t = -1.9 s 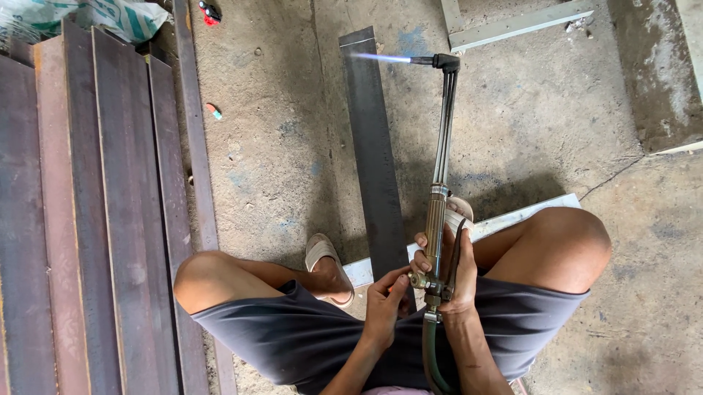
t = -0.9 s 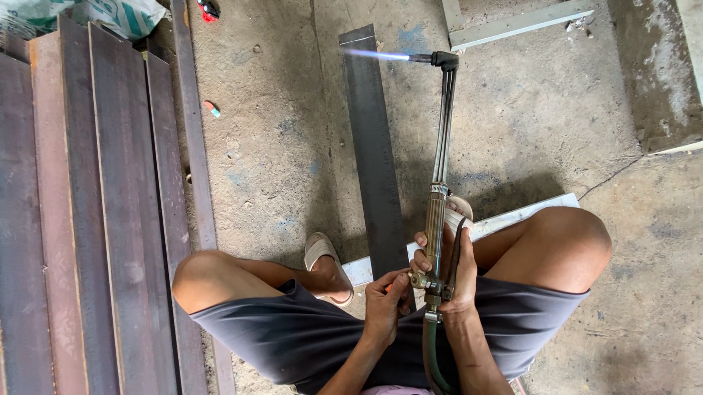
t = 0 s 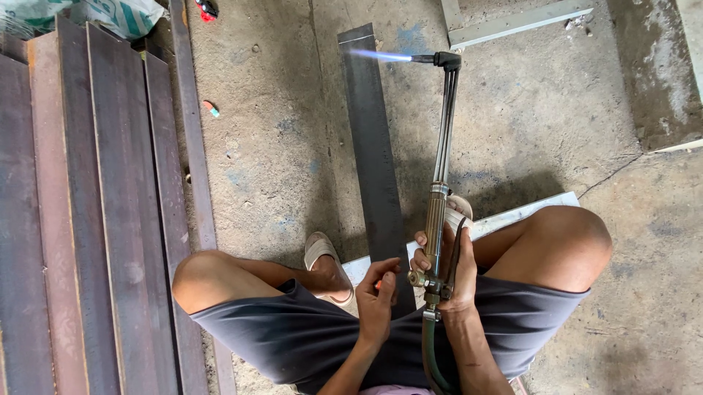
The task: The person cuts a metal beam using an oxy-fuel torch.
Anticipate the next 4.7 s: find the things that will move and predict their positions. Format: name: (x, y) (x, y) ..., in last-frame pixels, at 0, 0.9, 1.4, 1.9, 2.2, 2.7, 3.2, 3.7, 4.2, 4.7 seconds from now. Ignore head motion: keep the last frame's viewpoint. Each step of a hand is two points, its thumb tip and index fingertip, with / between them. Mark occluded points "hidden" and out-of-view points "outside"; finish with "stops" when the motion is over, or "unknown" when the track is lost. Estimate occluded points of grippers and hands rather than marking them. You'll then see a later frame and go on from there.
oxy-fuel cutting torch: (438, 195) hidden hidden (593, 80) outside (546, 100) (530, 101) (430, 110) (437, 155) (415, 139)
small lighter with orange top: (377, 286) (212, 289) (109, 361) hidden hidden hidden hidden hidden hidden hidden
left hand: (390, 274)/(398, 262) (188, 283)/(211, 263) (108, 357)/(98, 360) unknown

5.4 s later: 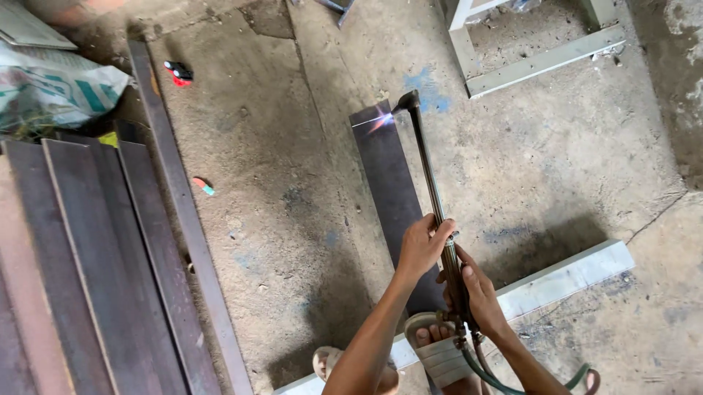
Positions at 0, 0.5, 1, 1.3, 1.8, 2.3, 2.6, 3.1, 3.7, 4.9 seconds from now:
left hand: (452, 223)/(446, 234) (461, 254)/(439, 232) (460, 268)/(434, 226) (459, 265)/(429, 221) (459, 265)/(431, 223) (460, 266)/(437, 234) (460, 267)/(437, 231) (459, 267)/(434, 227) (458, 267)/(434, 227) (458, 264)/(431, 221)
right hand: (467, 266)/(454, 244) (455, 267)/(443, 249) stops

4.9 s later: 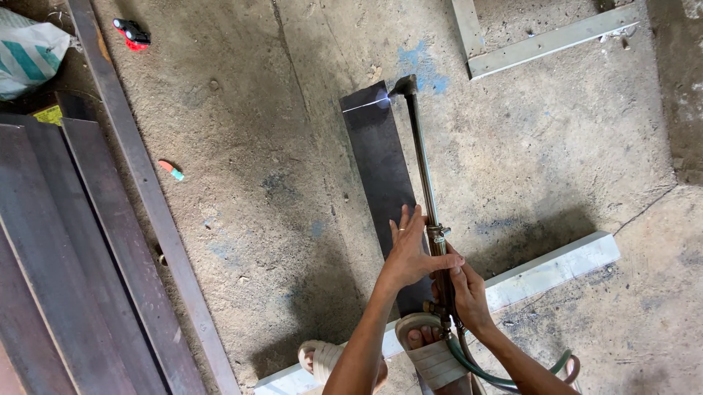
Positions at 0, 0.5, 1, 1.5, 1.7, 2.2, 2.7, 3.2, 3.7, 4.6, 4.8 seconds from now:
oxy-fuel cutting torch: (436, 238) (440, 233) (443, 230) (442, 228) (441, 230) (439, 232) (436, 230) (434, 229) (439, 233) (404, 295) (380, 272)
left hand: (460, 269)/(430, 216) (464, 258)/(425, 204) (468, 255)/(428, 202) (468, 254)/(428, 201) (467, 256)/(430, 204) (465, 260)/(429, 206) (459, 256)/(420, 197) (459, 259)/(419, 198) (389, 230)/(381, 207) (387, 280)/(395, 258) (365, 267)/(376, 257)
right hand: (451, 267)/(443, 243) (452, 262)/(445, 241) (454, 255)/(445, 235) (456, 254)/(446, 233) (456, 255)/(446, 235) (456, 260)/(444, 237) (456, 258)/(442, 241) (452, 258)/(440, 237) (461, 262)/(448, 233) (423, 336)/(413, 304) (479, 368)/(482, 317)

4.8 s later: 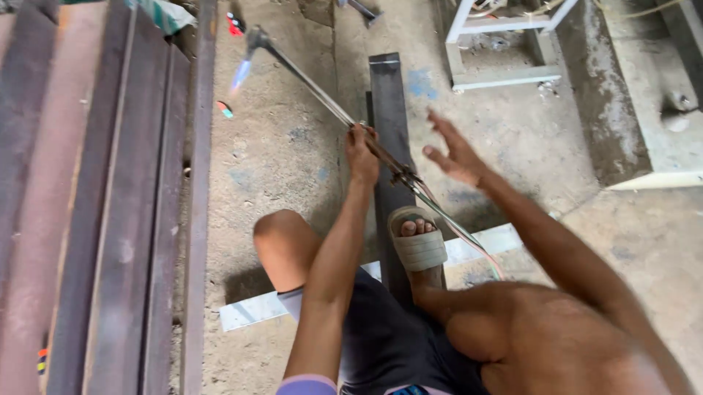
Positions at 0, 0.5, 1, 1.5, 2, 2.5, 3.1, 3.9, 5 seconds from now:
oxy-fuel cutting torch: (364, 135) (337, 135) (367, 104) (391, 115) (390, 122) (390, 119) (400, 119) (395, 116) (395, 116)
left hand: (354, 122)/(362, 124) (328, 118)/(342, 126) (361, 91)/(369, 99) (387, 105)/(395, 107) (393, 129)/(389, 118) (387, 122)/(386, 115) (381, 120)/(384, 120) (399, 119)/(394, 115) (399, 125)/(393, 112)
right hand: (425, 146)/(428, 109) (492, 92)/(487, 81) (382, 103)/(375, 100) (400, 127)/(397, 122) (399, 139)/(398, 131) (395, 137)/(397, 125) (406, 135)/(407, 125) stops

